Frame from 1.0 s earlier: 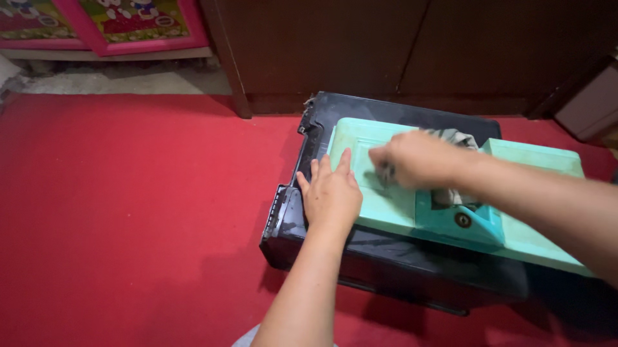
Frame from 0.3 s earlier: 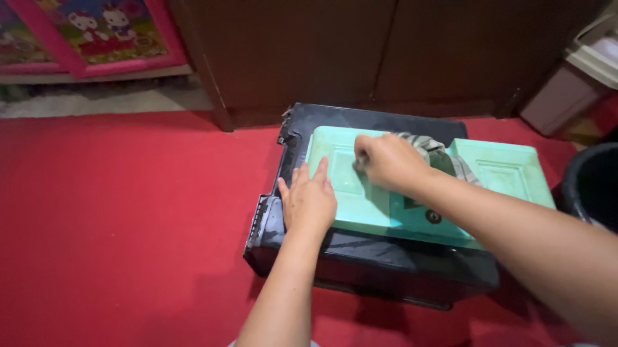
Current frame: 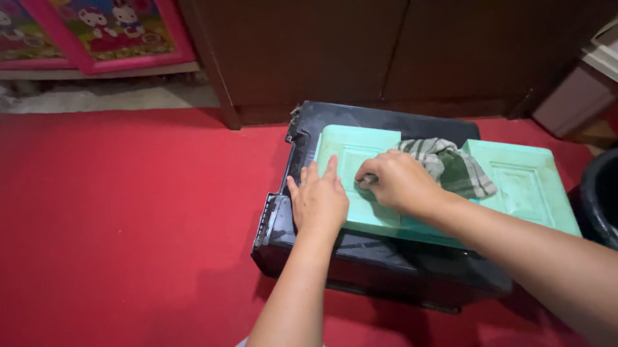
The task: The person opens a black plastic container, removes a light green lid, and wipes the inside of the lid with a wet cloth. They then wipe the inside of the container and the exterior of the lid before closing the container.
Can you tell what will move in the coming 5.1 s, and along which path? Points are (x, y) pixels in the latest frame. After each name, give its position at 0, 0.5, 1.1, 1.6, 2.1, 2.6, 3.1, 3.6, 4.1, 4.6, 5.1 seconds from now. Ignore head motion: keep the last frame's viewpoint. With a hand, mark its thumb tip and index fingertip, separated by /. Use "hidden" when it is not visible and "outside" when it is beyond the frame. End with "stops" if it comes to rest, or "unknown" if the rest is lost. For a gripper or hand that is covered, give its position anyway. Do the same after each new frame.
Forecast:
green and grey plaid cloth: (442, 166) (441, 164) (443, 159) (438, 154) (436, 156) (436, 151) (434, 150) (433, 148) (435, 151) (431, 139) (459, 152)
left hand: (339, 180)/(332, 155) (338, 180)/(331, 156) (338, 179)/(332, 155) (337, 180)/(332, 156) (337, 181)/(331, 158) (331, 180)/(330, 159) (326, 181)/(327, 160) stops
right hand: (366, 182)/(361, 177) (368, 186)/(361, 184) (368, 163)/(360, 162) (364, 156)/(355, 155) (356, 154)/(350, 153) (346, 147)/(342, 130) (343, 152)/(341, 139) (346, 153)/(342, 144) (342, 156)/(339, 146) (345, 146)/(346, 131) (459, 153)/(448, 123)

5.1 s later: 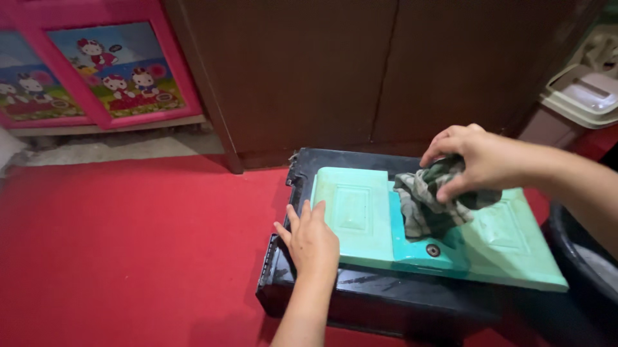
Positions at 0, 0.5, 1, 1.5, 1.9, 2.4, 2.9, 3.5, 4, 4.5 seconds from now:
green and grey plaid cloth: (436, 196) (421, 212) (424, 197) (422, 205) (425, 203) (424, 202) (426, 201) (423, 198) (429, 202) (431, 197)
left hand: (319, 222)/(320, 203) (329, 219)/(323, 200) (330, 221)/(321, 195) (331, 220)/(331, 200) (326, 219)/(329, 199) (326, 219)/(329, 199) (326, 218)/(330, 200) (325, 219)/(329, 200) (337, 221)/(332, 202) (338, 219)/(332, 199)
right hand: (436, 197)/(425, 170) (411, 185)/(423, 175) (421, 164)/(422, 157) (344, 231)/(332, 228) (358, 232)/(346, 232) (366, 234)/(355, 233) (371, 233)/(360, 234) (376, 210)/(370, 204) (369, 208)/(370, 206) (370, 199)/(366, 199)

